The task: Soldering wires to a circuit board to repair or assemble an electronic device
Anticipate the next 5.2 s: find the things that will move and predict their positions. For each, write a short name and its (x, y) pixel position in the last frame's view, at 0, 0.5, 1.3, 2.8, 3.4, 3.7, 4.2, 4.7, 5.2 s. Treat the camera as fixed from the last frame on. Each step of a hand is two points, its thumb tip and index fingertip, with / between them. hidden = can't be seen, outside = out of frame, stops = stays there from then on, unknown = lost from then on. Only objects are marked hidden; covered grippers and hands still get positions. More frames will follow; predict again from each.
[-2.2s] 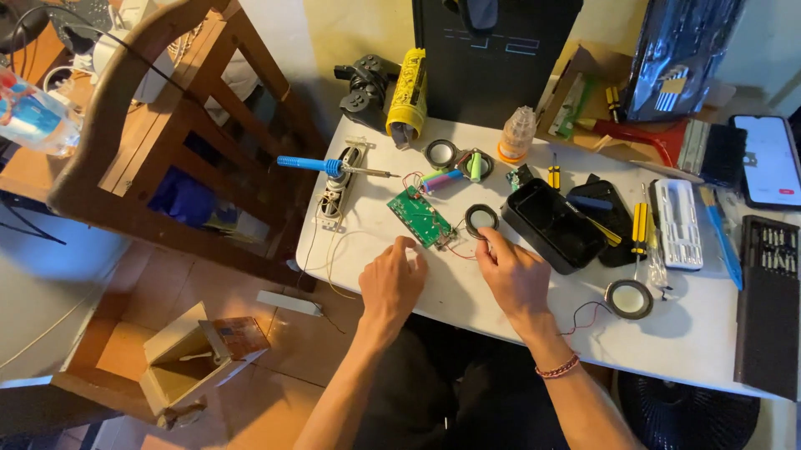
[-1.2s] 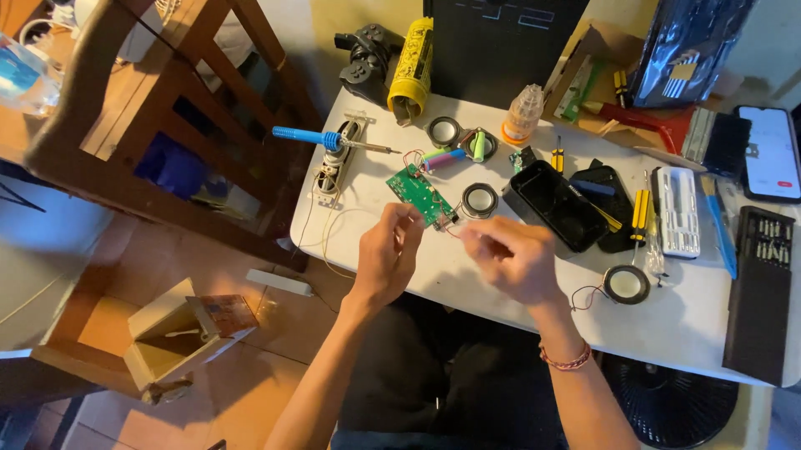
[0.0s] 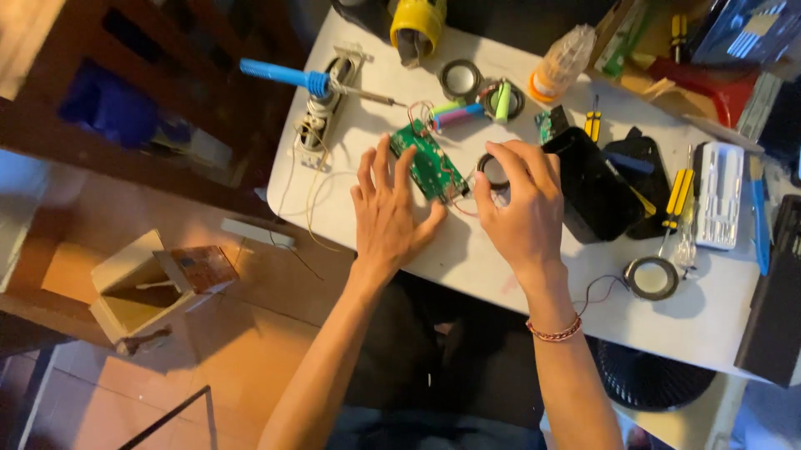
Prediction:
round speaker driver wired to the circuit board: (496, 170) (496, 169) (500, 185) (497, 200) (499, 215) (499, 217) (497, 212) (497, 198) (487, 196)
green circuit board: (428, 162) (430, 164) (437, 175) (439, 171) (439, 169) (440, 168) (439, 171) stops
left hand: (438, 208)/(412, 151) (442, 207)/(412, 152) (445, 216)/(422, 163) (450, 203)/(428, 161) (452, 191)/(428, 157) (452, 190)/(428, 157) (448, 198)/(427, 160) (452, 208)/(430, 167) (459, 213)/(439, 169)
right hand: (480, 174)/(487, 145) (486, 192)/(508, 155) (491, 198)/(520, 171) (487, 192)/(517, 180) (482, 193)/(514, 181) (480, 194)/(503, 175) (477, 191)/(501, 176) (490, 195)/(508, 178) (490, 211)/(516, 188)

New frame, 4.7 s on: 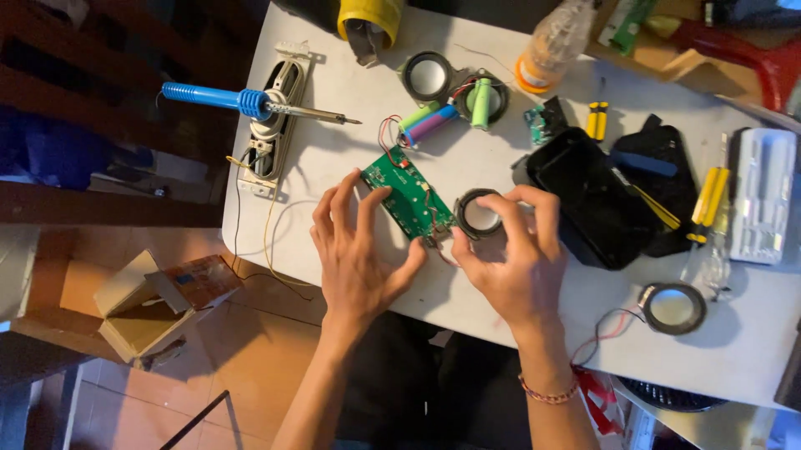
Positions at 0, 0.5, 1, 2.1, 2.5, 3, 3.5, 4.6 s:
round speaker driver wired to the circuit board: (481, 214) (481, 216) (485, 217) (486, 218) (484, 217) (486, 218) (484, 217) (489, 195)
green circuit board: (407, 194) (420, 199) (434, 202) (440, 202) (435, 200) (434, 199) (419, 197) (406, 199)
left hand: (419, 242)/(388, 195) (430, 243)/(400, 196) (436, 243)/(411, 200) (439, 243)/(417, 202) (435, 243)/(414, 200) (436, 241)/(412, 197) (427, 242)/(397, 199) (419, 245)/(387, 197)
right hand: (462, 225)/(481, 205) (465, 241)/(492, 216) (483, 237)/(505, 218) (486, 238)/(511, 219) (484, 237)/(506, 212) (482, 233)/(508, 213) (469, 233)/(509, 195) (478, 219)/(492, 202)

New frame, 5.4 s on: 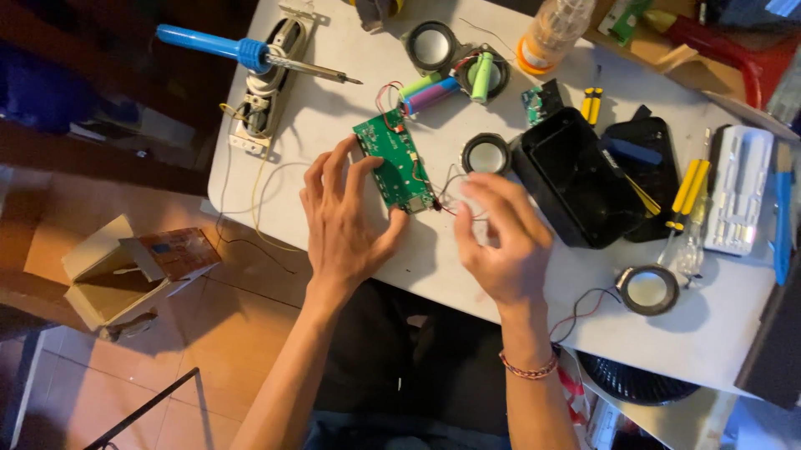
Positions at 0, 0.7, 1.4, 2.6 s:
round speaker driver with loose red and black wires: (647, 289) (647, 289) (646, 282) (607, 260)
green circuit board: (396, 161) (413, 165) (410, 178) (389, 172)
left hand: (395, 211)/(379, 165) (401, 207)/(396, 173) (397, 221)/(391, 186) (378, 209)/(371, 187)
right hand: (461, 200)/(458, 192) (482, 206)/(475, 214) (640, 328)/(626, 322) (540, 252)/(539, 254)

